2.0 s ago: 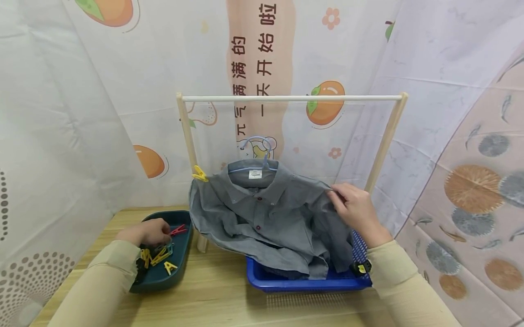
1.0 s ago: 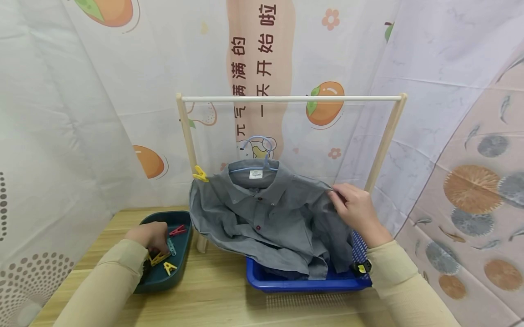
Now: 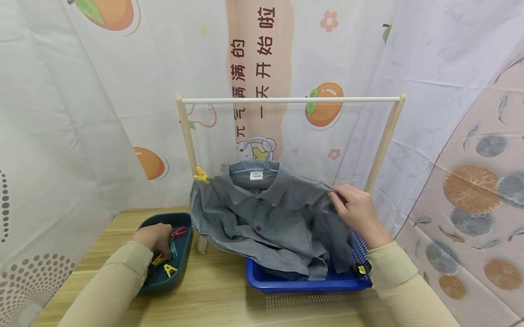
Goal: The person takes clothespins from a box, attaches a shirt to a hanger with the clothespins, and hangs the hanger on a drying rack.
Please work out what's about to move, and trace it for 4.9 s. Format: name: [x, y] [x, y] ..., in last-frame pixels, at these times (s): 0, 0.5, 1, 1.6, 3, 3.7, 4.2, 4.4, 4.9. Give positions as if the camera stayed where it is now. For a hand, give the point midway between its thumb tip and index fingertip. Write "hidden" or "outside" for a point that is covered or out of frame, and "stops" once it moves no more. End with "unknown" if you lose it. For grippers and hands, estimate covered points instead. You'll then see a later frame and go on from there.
yellow clothespin: [158, 260] [158, 260] [158, 260] [155, 258] [156, 237] [164, 218] [165, 212] [165, 211] [168, 203]
left hand: [164, 254] [164, 255] [161, 254] [158, 252] [155, 237] [163, 224] [165, 217] [164, 214] [164, 206]

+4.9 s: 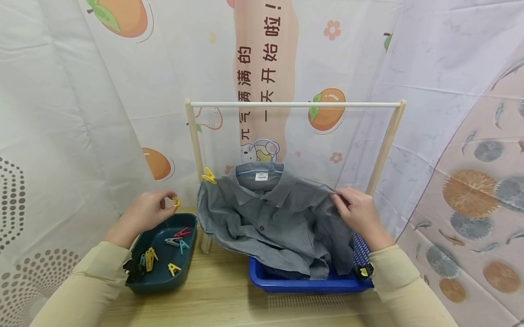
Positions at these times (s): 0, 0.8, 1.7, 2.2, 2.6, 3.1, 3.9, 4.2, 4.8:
yellow clothespin: [175, 202] [187, 196] [210, 195] [223, 195] [234, 193] [243, 189] [255, 185] [259, 183] [270, 181]
left hand: [171, 205] [182, 199] [203, 198] [217, 198] [228, 195] [237, 192] [248, 188] [252, 187] [265, 183]

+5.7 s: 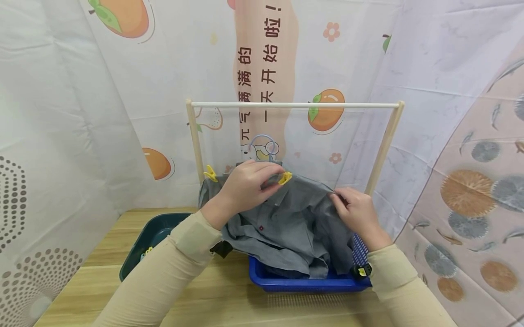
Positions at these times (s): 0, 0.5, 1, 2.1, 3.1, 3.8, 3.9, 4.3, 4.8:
yellow clothespin: [285, 178] [292, 181] [295, 182] [301, 178] [307, 184] [307, 185] [307, 184] [306, 181] [308, 177]
left hand: [281, 179] [289, 182] [295, 182] [299, 182] [304, 184] [309, 182] [309, 183] [306, 184] [292, 183]

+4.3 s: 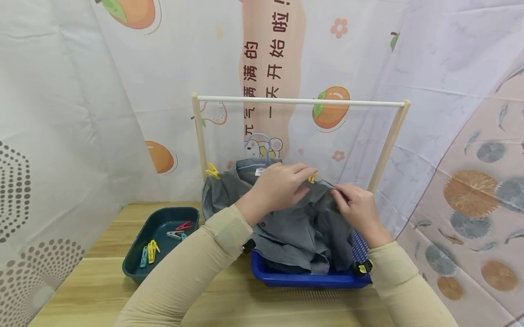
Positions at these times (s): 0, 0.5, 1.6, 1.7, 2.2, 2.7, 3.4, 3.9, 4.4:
gray button-up shirt: [287, 220] [286, 219] [288, 210] [288, 209] [294, 204] [300, 201] [304, 203] [308, 205] [311, 207]
light blue hanger: [269, 161] [269, 159] [280, 151] [282, 149] [295, 143] [307, 140] [315, 143] [321, 146] [326, 148]
yellow clothespin: [313, 178] [313, 175] [324, 167] [326, 165] [339, 162] [351, 162] [356, 165] [362, 167] [367, 171]
yellow clothespin: [212, 171] [212, 169] [221, 156] [223, 154] [237, 147] [249, 143] [257, 143] [266, 145] [272, 147]
left hand: [312, 181] [299, 179] [261, 170] [257, 170] [243, 176] [235, 186] [235, 205] [235, 213] [240, 226]
right hand: [332, 191] [333, 189] [344, 183] [346, 182] [357, 181] [368, 181] [374, 185] [380, 189] [384, 193]

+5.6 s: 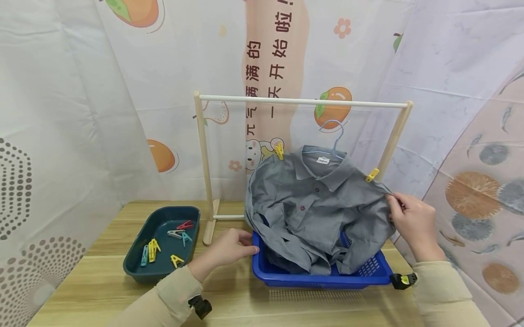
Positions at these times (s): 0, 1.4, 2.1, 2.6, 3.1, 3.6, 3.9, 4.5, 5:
gray button-up shirt: [316, 210] [328, 211] [320, 205] [318, 204] [319, 198] stops
light blue hanger: [332, 153] [343, 153] [329, 144] [323, 142] [325, 134] [326, 126] [327, 127] stops
yellow clothespin: [373, 174] [385, 173] [371, 161] [362, 157] [362, 148] [364, 139] [366, 141] stops
yellow clothespin: [280, 151] [290, 152] [277, 147] [275, 147] [276, 141] [278, 134] stops
blue plastic basket: [318, 261] [334, 262] stops
left hand: [255, 247] [269, 247] [269, 248] [269, 249] [269, 250] [268, 249] [269, 248] [276, 223] [297, 223]
right hand: [392, 200] [406, 198] [394, 186] [385, 182] [383, 169] [385, 161] stops

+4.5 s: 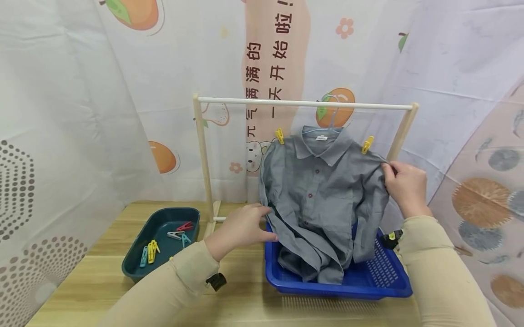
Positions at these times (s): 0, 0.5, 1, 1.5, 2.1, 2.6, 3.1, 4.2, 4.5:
light blue hanger: [329, 130] [330, 132] [330, 133] [329, 133] [330, 134] [329, 134] [329, 134] [326, 140] [324, 144]
yellow clothespin: [368, 144] [368, 147] [368, 147] [367, 147] [367, 147] [367, 147] [367, 147] [362, 152] [361, 155]
yellow clothespin: [280, 137] [280, 138] [281, 139] [280, 139] [281, 139] [281, 140] [281, 140] [280, 147] [279, 151]
left hand: [274, 227] [294, 227] [312, 232] [323, 234] [328, 237] [328, 253] [326, 259] [322, 267] [320, 267]

